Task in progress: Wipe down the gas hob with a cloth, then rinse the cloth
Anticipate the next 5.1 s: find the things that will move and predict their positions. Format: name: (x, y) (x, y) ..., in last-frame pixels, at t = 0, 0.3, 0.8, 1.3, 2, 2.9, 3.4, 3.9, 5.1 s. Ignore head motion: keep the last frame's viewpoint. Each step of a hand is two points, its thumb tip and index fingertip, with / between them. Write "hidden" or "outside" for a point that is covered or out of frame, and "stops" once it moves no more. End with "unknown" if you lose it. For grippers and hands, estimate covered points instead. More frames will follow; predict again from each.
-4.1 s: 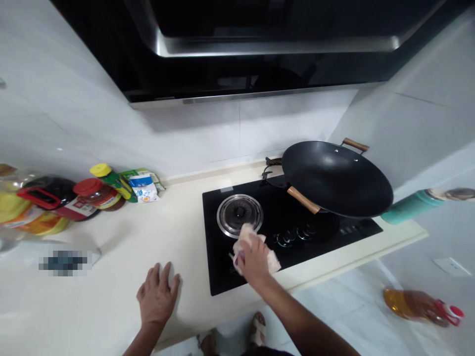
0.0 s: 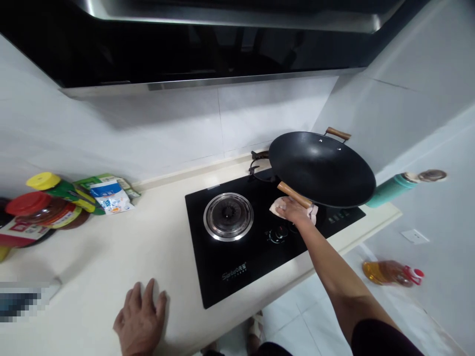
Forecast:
pale pink cloth: hidden (272, 213) (227, 268) (247, 234) (295, 251) (316, 231) (303, 212) hidden (264, 217)

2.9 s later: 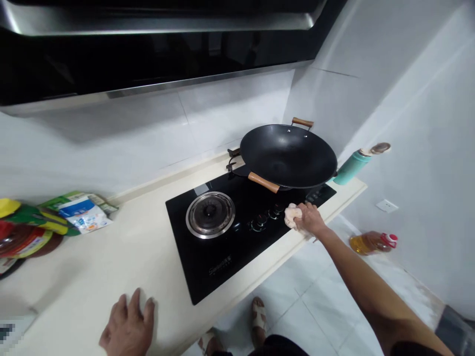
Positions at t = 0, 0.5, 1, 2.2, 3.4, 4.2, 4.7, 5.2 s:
pale pink cloth: (295, 216) (282, 201) hidden (245, 211) (318, 207) (328, 211) (327, 207) (308, 210)
right hand: (295, 218)/(296, 209) (275, 199)/(277, 193) unknown

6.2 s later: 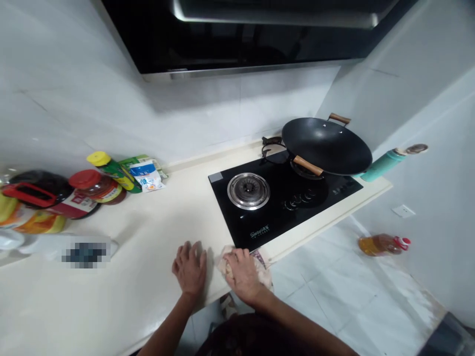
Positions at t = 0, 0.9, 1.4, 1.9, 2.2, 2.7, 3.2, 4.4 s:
pale pink cloth: (245, 268) (229, 281) (239, 265) (253, 230) (266, 219) (247, 227) (218, 199) (270, 187)
left hand: (201, 252)/(197, 245) (221, 284)/(222, 263) (226, 251)/(225, 248) (272, 243)/(266, 218) (282, 220)/(282, 208) (260, 228)/(261, 216) (227, 191)/(224, 184) (283, 196)/(285, 188)
right hand: (226, 275)/(222, 259) (229, 250)/(227, 253) (246, 234)/(242, 240) (286, 213)/(284, 214) (289, 220)/(284, 216) stops

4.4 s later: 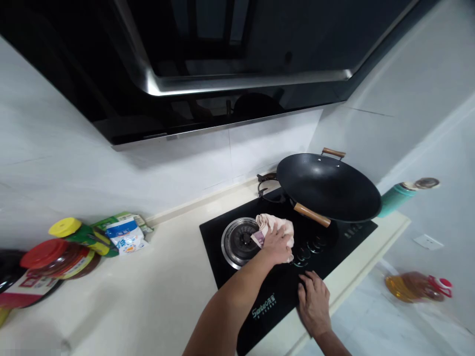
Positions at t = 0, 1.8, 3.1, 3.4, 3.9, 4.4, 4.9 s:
pale pink cloth: (274, 235) (192, 229) outside (166, 289) outside outside (187, 291)
left hand: (291, 248)/(291, 234) (199, 226)/(198, 217) outside/(205, 327) (178, 283)/(176, 266) outside/(120, 335) outside (193, 279)/(192, 266)

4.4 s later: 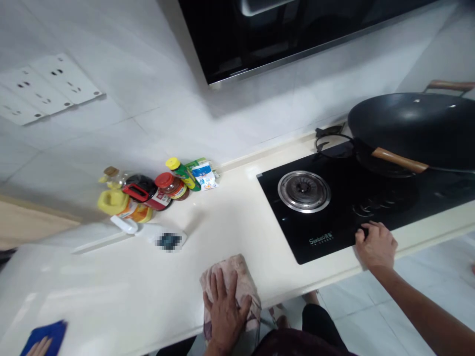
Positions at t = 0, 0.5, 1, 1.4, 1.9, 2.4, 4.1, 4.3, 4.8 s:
pale pink cloth: (230, 290) (250, 215) (288, 224) (322, 254) (244, 293) (236, 294) (291, 228) (299, 231) (337, 216)
left hand: (241, 295)/(235, 272) (255, 207)/(252, 200) (303, 226)/(300, 214) (346, 276)/(351, 259) (250, 312)/(253, 279) (245, 309)/(250, 286) (296, 240)/(292, 219) (313, 248)/(313, 227) (357, 234)/(353, 212)

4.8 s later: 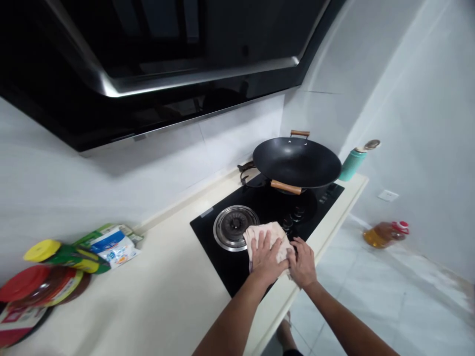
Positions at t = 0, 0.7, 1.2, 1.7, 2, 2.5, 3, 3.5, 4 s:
pale pink cloth: (269, 248) (258, 285) (256, 262) (263, 235) (246, 306) (288, 268) (318, 231) (273, 279) (254, 288)
left hand: (286, 261)/(278, 239) (201, 318)/(201, 299) (191, 333)/(189, 311) (194, 333)/(190, 311) (195, 331)/(190, 310) (193, 345)/(187, 326) outside outside outside
right hand: (287, 249)/(286, 244) (256, 273)/(256, 260) (256, 259)/(253, 250) (253, 235)/(256, 224) (230, 323)/(231, 300) (288, 271)/(282, 262) (317, 232)/(317, 225) (281, 281)/(270, 277) (247, 305)/(238, 291)

